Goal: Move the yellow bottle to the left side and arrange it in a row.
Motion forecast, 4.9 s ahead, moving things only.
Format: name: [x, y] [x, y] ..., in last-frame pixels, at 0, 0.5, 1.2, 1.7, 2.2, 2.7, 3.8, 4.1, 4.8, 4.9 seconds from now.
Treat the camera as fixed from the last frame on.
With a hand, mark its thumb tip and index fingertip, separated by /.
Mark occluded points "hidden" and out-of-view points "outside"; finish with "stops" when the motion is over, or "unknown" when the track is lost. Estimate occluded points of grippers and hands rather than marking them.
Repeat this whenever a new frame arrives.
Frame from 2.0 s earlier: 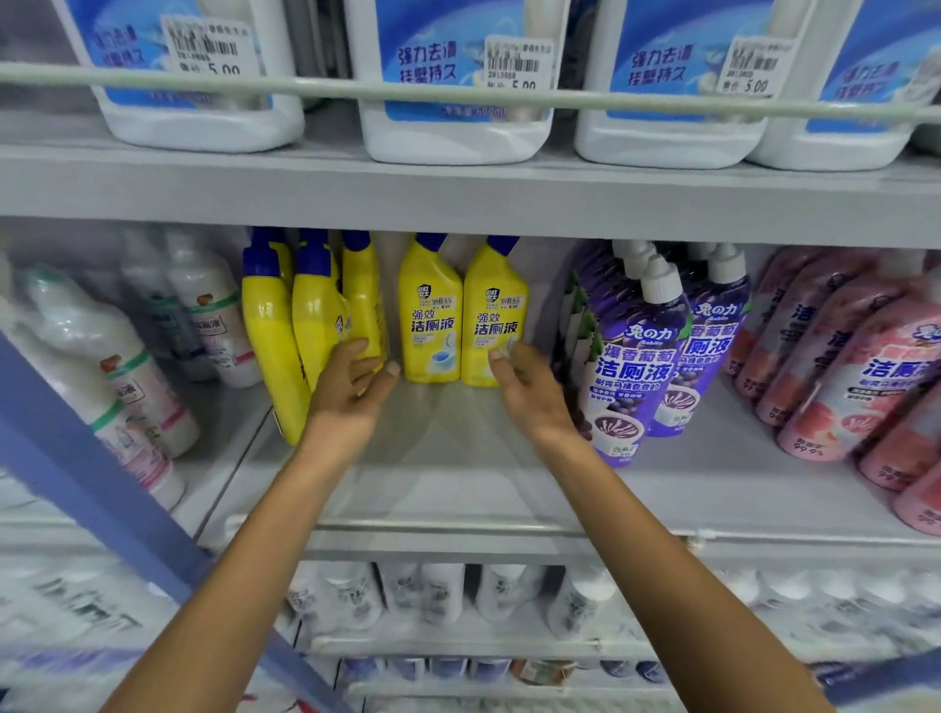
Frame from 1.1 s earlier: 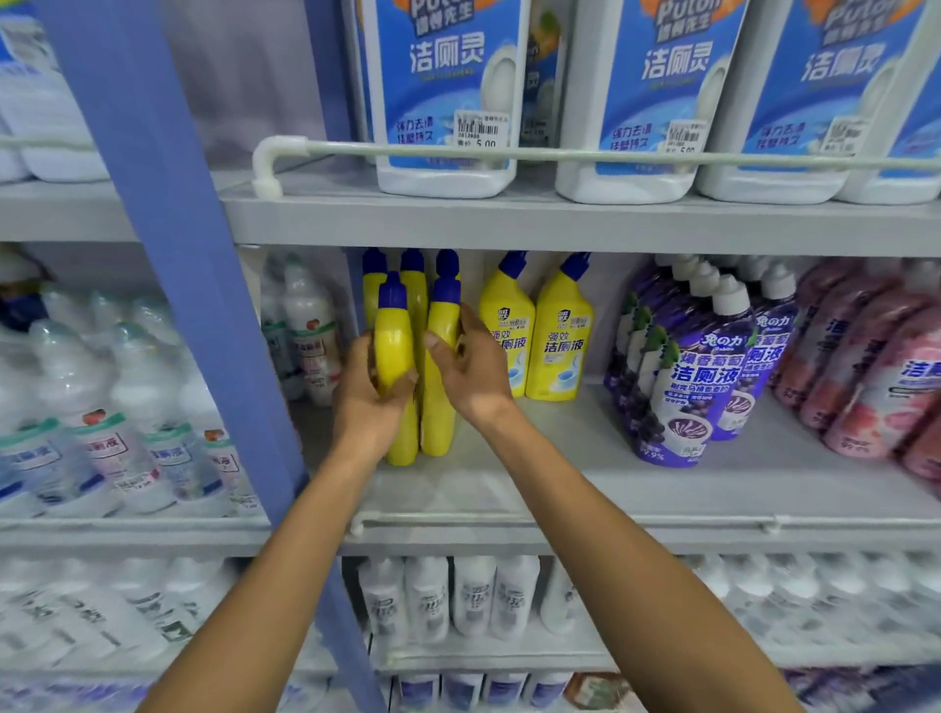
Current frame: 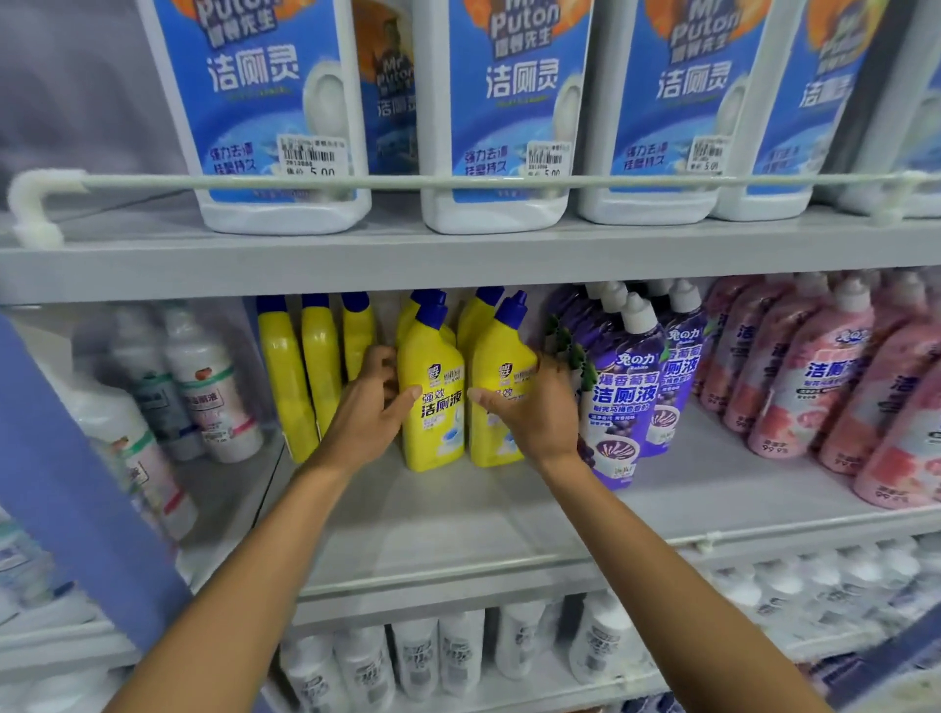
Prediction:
yellow bottle with blue cap: [431, 388] [432, 379] [431, 372] [425, 374] [428, 374] [409, 324] stops
yellow bottle with blue cap: [500, 385] [497, 373] [492, 369] stops
yellow bottle with blue cap: [287, 382] [287, 382] [287, 382] [287, 382] [287, 382] [305, 381] [447, 392] stops
left hand: [419, 389]/[406, 360] [429, 383]/[405, 346] [437, 391]/[401, 336] [439, 396]/[413, 352] [434, 386]/[417, 358] [304, 313]/[255, 295] [424, 377]/[418, 358] [421, 381]/[407, 364] [440, 406]/[422, 396] [429, 407]/[419, 396]
right hand: [467, 395]/[530, 363] [464, 371]/[520, 351] [483, 400]/[497, 371] [476, 381]/[494, 354] stops

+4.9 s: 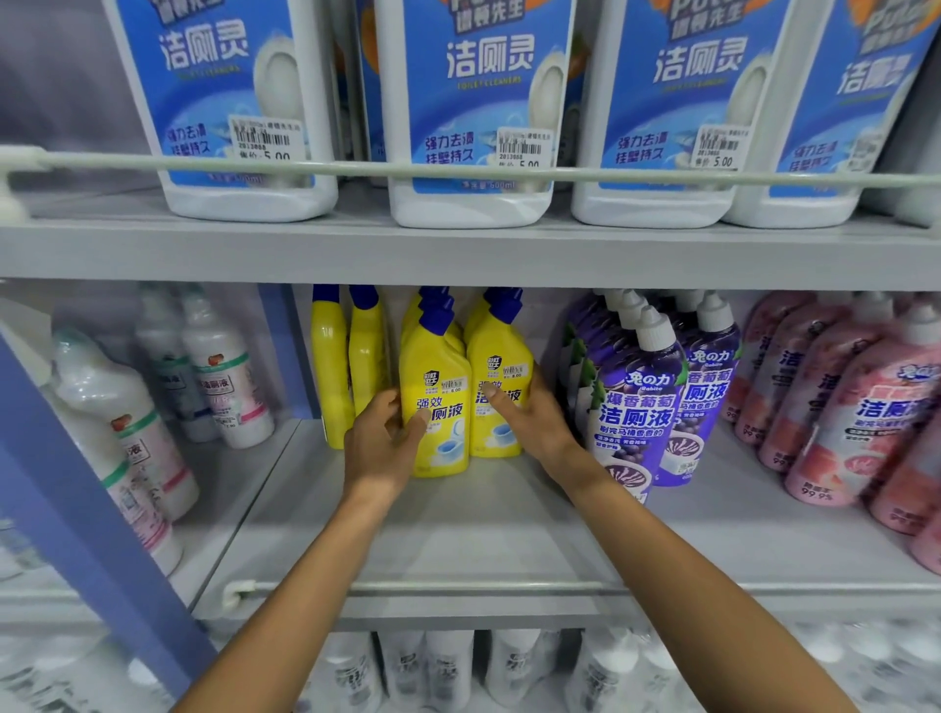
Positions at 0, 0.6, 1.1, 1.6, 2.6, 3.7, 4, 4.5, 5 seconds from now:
yellow bottle with blue cap: [498, 378] [480, 365] [480, 365] [480, 365] [480, 365] [480, 365] [480, 365] [480, 365] [477, 328]
yellow bottle with blue cap: [434, 394] [389, 407] [389, 407] [389, 407] [389, 407] [389, 407] [389, 407] [389, 407] [406, 352]
yellow bottle with blue cap: [331, 368] [331, 368] [321, 366] [319, 369] [354, 443] [424, 423] [427, 415] [435, 415] [437, 414]
yellow bottle with blue cap: [368, 356] [368, 356] [352, 369] [367, 349] [409, 445] [517, 416] [506, 403] [502, 400] [498, 399]
left hand: [427, 412]/[419, 400] [281, 319]/[294, 318] [303, 300]/[309, 309] [323, 328]/[334, 355] [367, 447]/[367, 398] [412, 422]/[408, 394] [412, 423]/[405, 373] [369, 344]/[378, 353] [385, 336]/[422, 352]
right hand: [488, 391]/[508, 368] [495, 297]/[494, 280] [352, 269]/[369, 263] [347, 331]/[369, 336] [384, 461]/[408, 393] [514, 420]/[540, 384] [514, 407]/[542, 358] [548, 330]/[531, 339] [535, 344]/[503, 353]

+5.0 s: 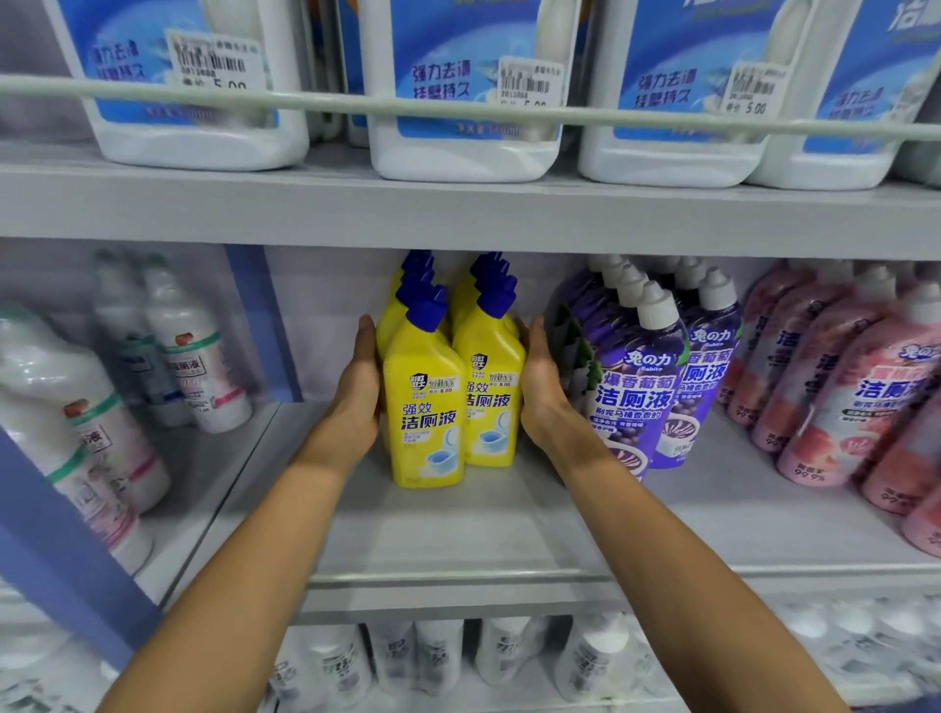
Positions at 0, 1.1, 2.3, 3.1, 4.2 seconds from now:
yellow bottle with blue cap: [400, 301] [376, 300] [344, 291] stops
yellow bottle with blue cap: [468, 304] [425, 292] [426, 304] [423, 306] [420, 299]
yellow bottle with blue cap: [391, 329] [348, 354] [383, 322] [342, 322] [340, 319]
yellow bottle with blue cap: [425, 397] [420, 402] [356, 391] [364, 396] [365, 394]
yellow bottle with blue cap: [490, 381] [468, 368] [442, 378] stops
yellow bottle with blue cap: [403, 281] [354, 273] [344, 274] stops
yellow bottle with blue cap: [463, 285] [424, 279] [421, 286] stops
left hand: [368, 314]/[409, 332] [373, 335]/[344, 286] [357, 405]/[334, 374] [291, 308]/[330, 316] [386, 417]/[340, 350]
right hand: [528, 323]/[494, 332] [490, 311]/[471, 322] [489, 319]/[466, 326] [490, 309]/[465, 315] [433, 377]/[459, 353]

